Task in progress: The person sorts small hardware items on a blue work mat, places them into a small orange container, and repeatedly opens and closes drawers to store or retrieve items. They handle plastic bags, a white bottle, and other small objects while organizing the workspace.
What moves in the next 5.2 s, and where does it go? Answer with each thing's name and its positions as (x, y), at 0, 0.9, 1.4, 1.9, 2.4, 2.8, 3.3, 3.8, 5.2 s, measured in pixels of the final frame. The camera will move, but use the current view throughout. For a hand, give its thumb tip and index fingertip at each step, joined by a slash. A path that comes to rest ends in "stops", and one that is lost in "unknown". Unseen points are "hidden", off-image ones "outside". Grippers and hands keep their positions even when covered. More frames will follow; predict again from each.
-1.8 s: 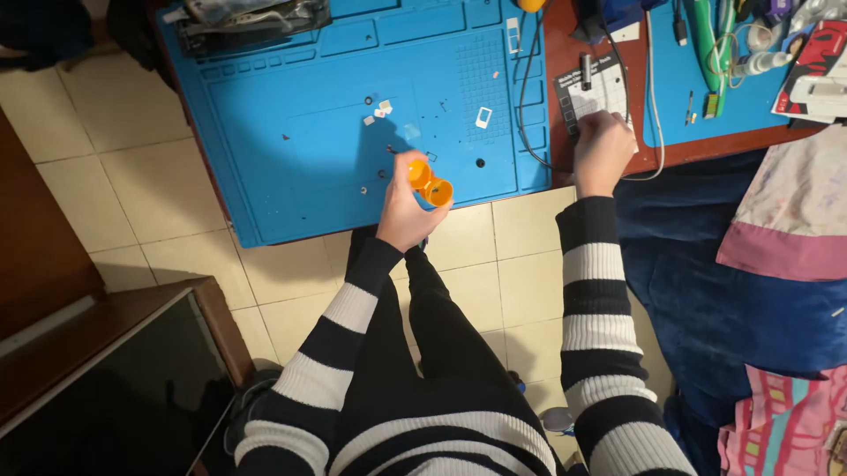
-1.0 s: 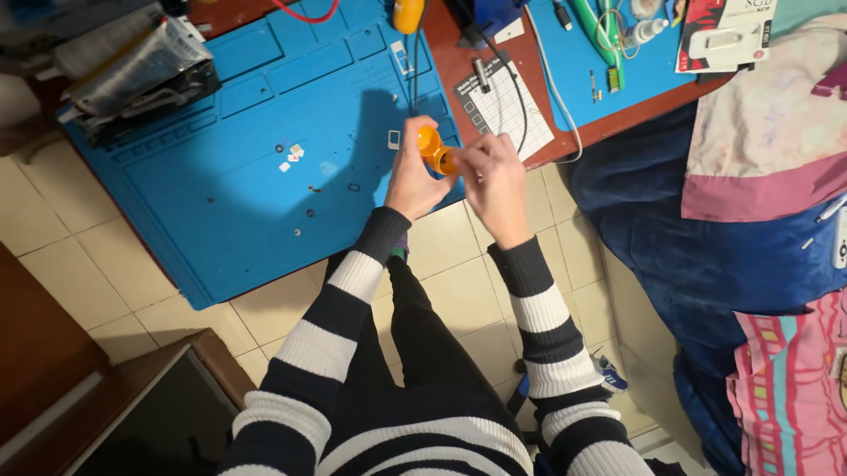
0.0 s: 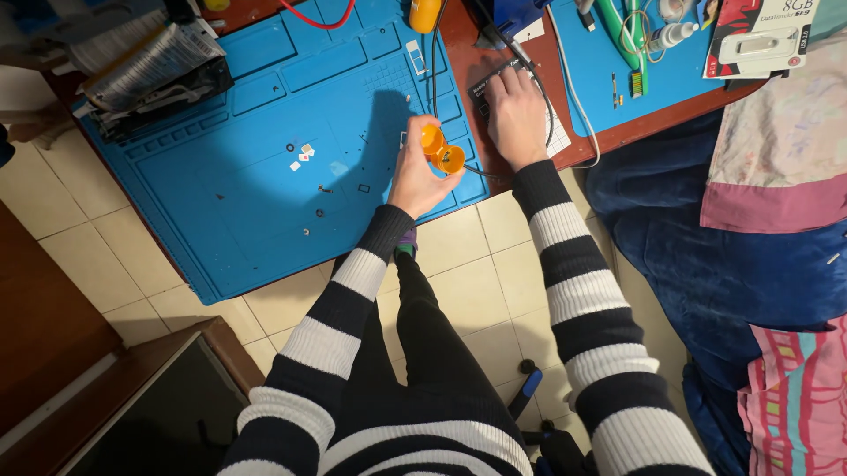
small orange hinged capsule container: (442, 149) (426, 146) (427, 149) (430, 147) (427, 144) (415, 152) (372, 197) (344, 211) (331, 207)
left hand: (457, 171)/(438, 125) (454, 169)/(425, 119) (449, 170)/(425, 125) (454, 167)/(427, 121) (448, 165)/(421, 117) (441, 178)/(416, 129) (396, 211)/(363, 176) (370, 222)/(333, 190) (361, 218)/(319, 187)
right hand: (493, 91)/(496, 88) (495, 126)/(495, 107) (497, 93)/(503, 82) (470, 149)/(449, 145) (483, 86)/(488, 86) (428, 167)/(426, 170) (430, 136)/(424, 127) (373, 144)/(362, 128) (369, 123)/(366, 124)

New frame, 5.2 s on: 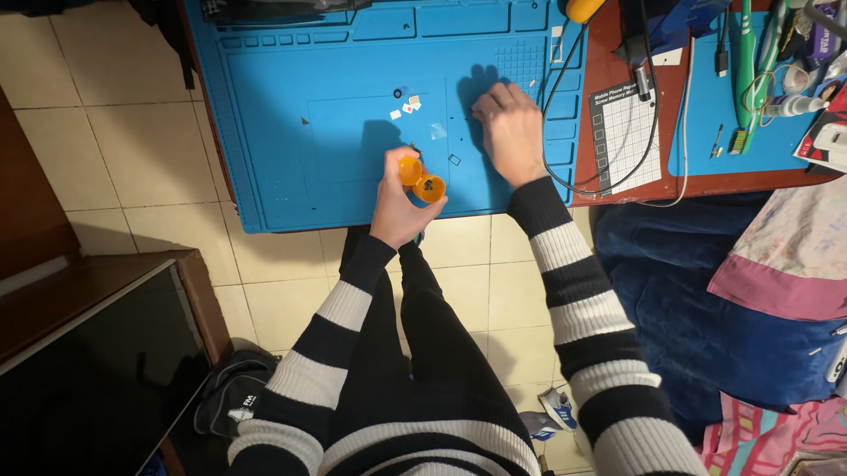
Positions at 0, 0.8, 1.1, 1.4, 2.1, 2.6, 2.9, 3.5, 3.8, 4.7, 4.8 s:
small orange hinged capsule container: (420, 180) (422, 171) (422, 169) (419, 165) (415, 168) (414, 169) (411, 169) (409, 169) stops
left hand: (442, 200)/(418, 156) (444, 194)/(420, 148) (444, 190)/(419, 146) (447, 189)/(420, 142) (439, 187)/(411, 144) (438, 186)/(409, 144) (434, 188)/(406, 145) (434, 187)/(404, 144) stops
right hand: (483, 109)/(482, 109) (478, 107)/(480, 107) (485, 114)/(481, 105) (433, 181)/(434, 184) (482, 114)/(483, 111) (445, 167)/(439, 166) (469, 151)/(451, 150) (468, 117)/(467, 118) (475, 126)/(479, 123) (441, 169)/(438, 164) (433, 179)/(427, 176)

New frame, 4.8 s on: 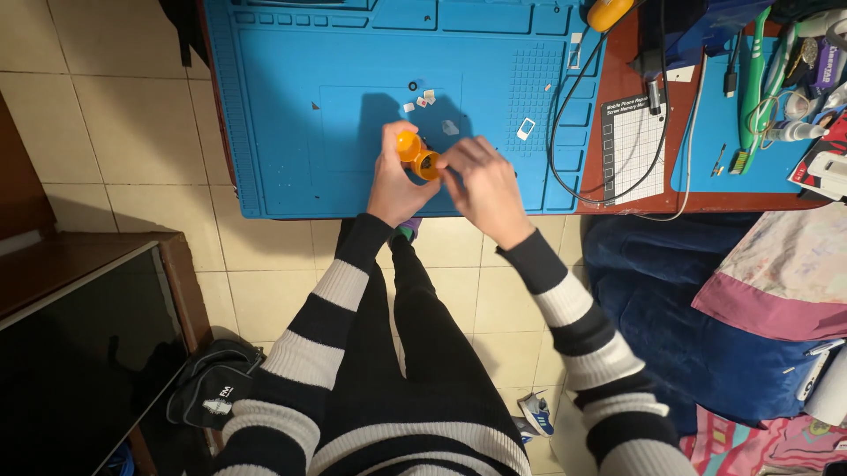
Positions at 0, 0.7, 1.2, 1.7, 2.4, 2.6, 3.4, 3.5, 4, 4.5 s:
small orange hinged capsule container: (416, 155) (417, 156) (417, 157) (420, 158) (425, 160) (425, 160) (420, 180) (421, 184) (432, 187) (444, 190)
left hand: (442, 176)/(415, 129) (440, 175)/(413, 128) (441, 177)/(414, 129) (442, 180)/(416, 132) (446, 180)/(422, 133) (447, 183)/(422, 136) (442, 201)/(418, 153) (445, 205)/(420, 155) (445, 188)/(465, 169) (449, 199)/(447, 169)
right hand: (446, 171)/(440, 168) (466, 124)/(470, 125) (508, 143)/(501, 141) (477, 139)/(478, 139) (508, 160)/(511, 152) (495, 148)/(498, 144) (449, 183)/(441, 165) (444, 188)/(437, 166) (447, 183)/(422, 173) (447, 188)/(437, 159)

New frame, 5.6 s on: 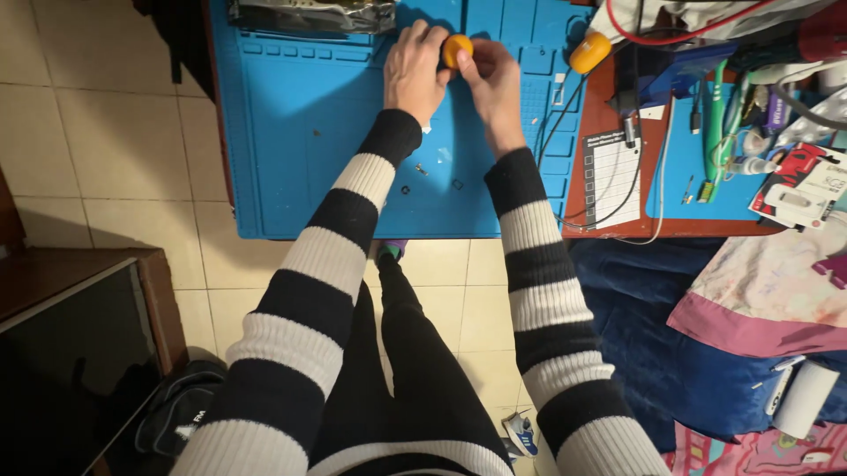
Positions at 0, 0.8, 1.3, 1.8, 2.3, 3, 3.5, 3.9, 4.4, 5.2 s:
orange oblong capsule container: (589, 53) (577, 45) (502, 59) (514, 87) stops
bunch of small white SIM cards: (426, 127) (426, 127) (426, 127) (426, 127) (429, 146) hidden hidden (512, 231) (505, 227) hidden
left hand: (435, 69)/(441, 41) (429, 93)/(423, 37) (417, 149)/(394, 110) (392, 165)/(387, 140) (417, 146)/(413, 138) (405, 148)/(410, 125) (444, 187)/(439, 189) (435, 124)/(432, 132) (412, 141)/(423, 125) (510, 160)/(516, 147)
right hand: (452, 55)/(463, 43) (561, 58)/(603, 40) (487, 82)/(504, 55) (506, 97)/(536, 56) (426, 139)/(429, 126) (457, 130)/(452, 123) (461, 162)/(443, 167) (517, 183)/(480, 176) (511, 181)/(467, 173) (513, 212)/(500, 207)

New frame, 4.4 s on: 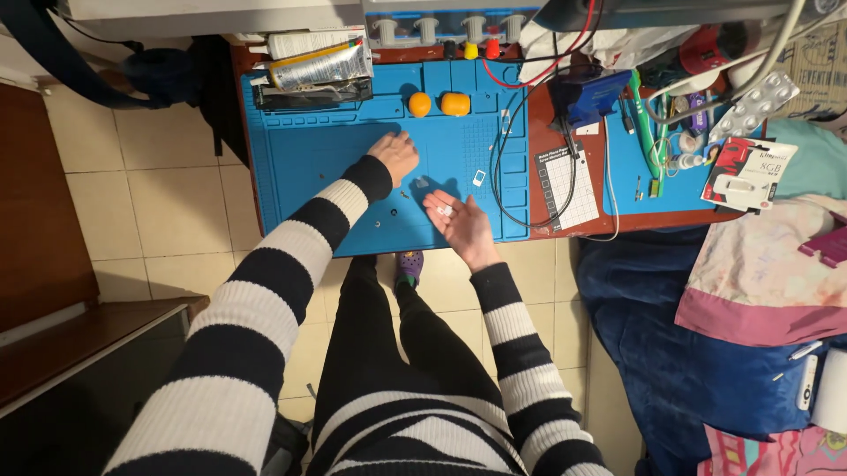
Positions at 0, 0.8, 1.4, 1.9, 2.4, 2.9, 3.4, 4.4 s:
clear plastic organizer drawer: hidden hidden hidden hidden hidden outside outside (54, 30)
left hand: (395, 174)/(402, 160) (476, 180)/(480, 168) (477, 230)/(479, 228) (397, 261)/(395, 254) (379, 228)/(374, 228) (189, 57)/(171, 26) (161, 18)/(160, 30) (121, 72)/(74, 62)
right hand: (474, 193)/(437, 191) (480, 220)/(468, 216) (489, 217)/(469, 217) (455, 233)/(447, 249) (428, 269)/(436, 270) (380, 258)/(377, 266) (312, 182)/(309, 195) (281, 31)/(283, 50)

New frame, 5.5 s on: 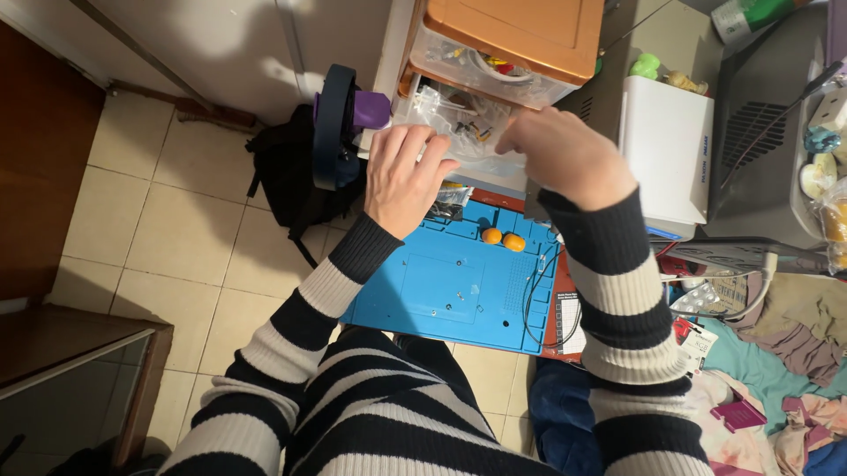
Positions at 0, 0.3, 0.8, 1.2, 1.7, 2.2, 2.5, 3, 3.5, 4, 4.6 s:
clear plastic organizer drawer: (461, 136) (461, 130) (512, 133) (542, 133) hidden hidden hidden hidden hidden hidden hidden
small brass-colored metal pieces: hidden hidden hidden hidden hidden (787, 271) (805, 281) (712, 356) (708, 370) (705, 368) hidden
left hand: (465, 155)/(446, 140) (457, 149)/(436, 152) (484, 121)/(461, 127) (571, 328)/(569, 333) (639, 397)/(635, 399) (663, 403)/(660, 406) (687, 395)/(685, 393) (758, 284)/(777, 274) (751, 278)/(779, 268) (751, 266)/(750, 261) (658, 374)/(649, 377)
right hand: (539, 148)/(509, 151) (579, 223)/(543, 195) (482, 376)/(456, 364) (535, 374)/(525, 358) (722, 357)/(721, 351) (781, 283)/(792, 269) (799, 290)/(799, 291) (722, 353)/(711, 346) (720, 362)/(703, 357) (716, 360)/(700, 359) (655, 365)/(652, 371)

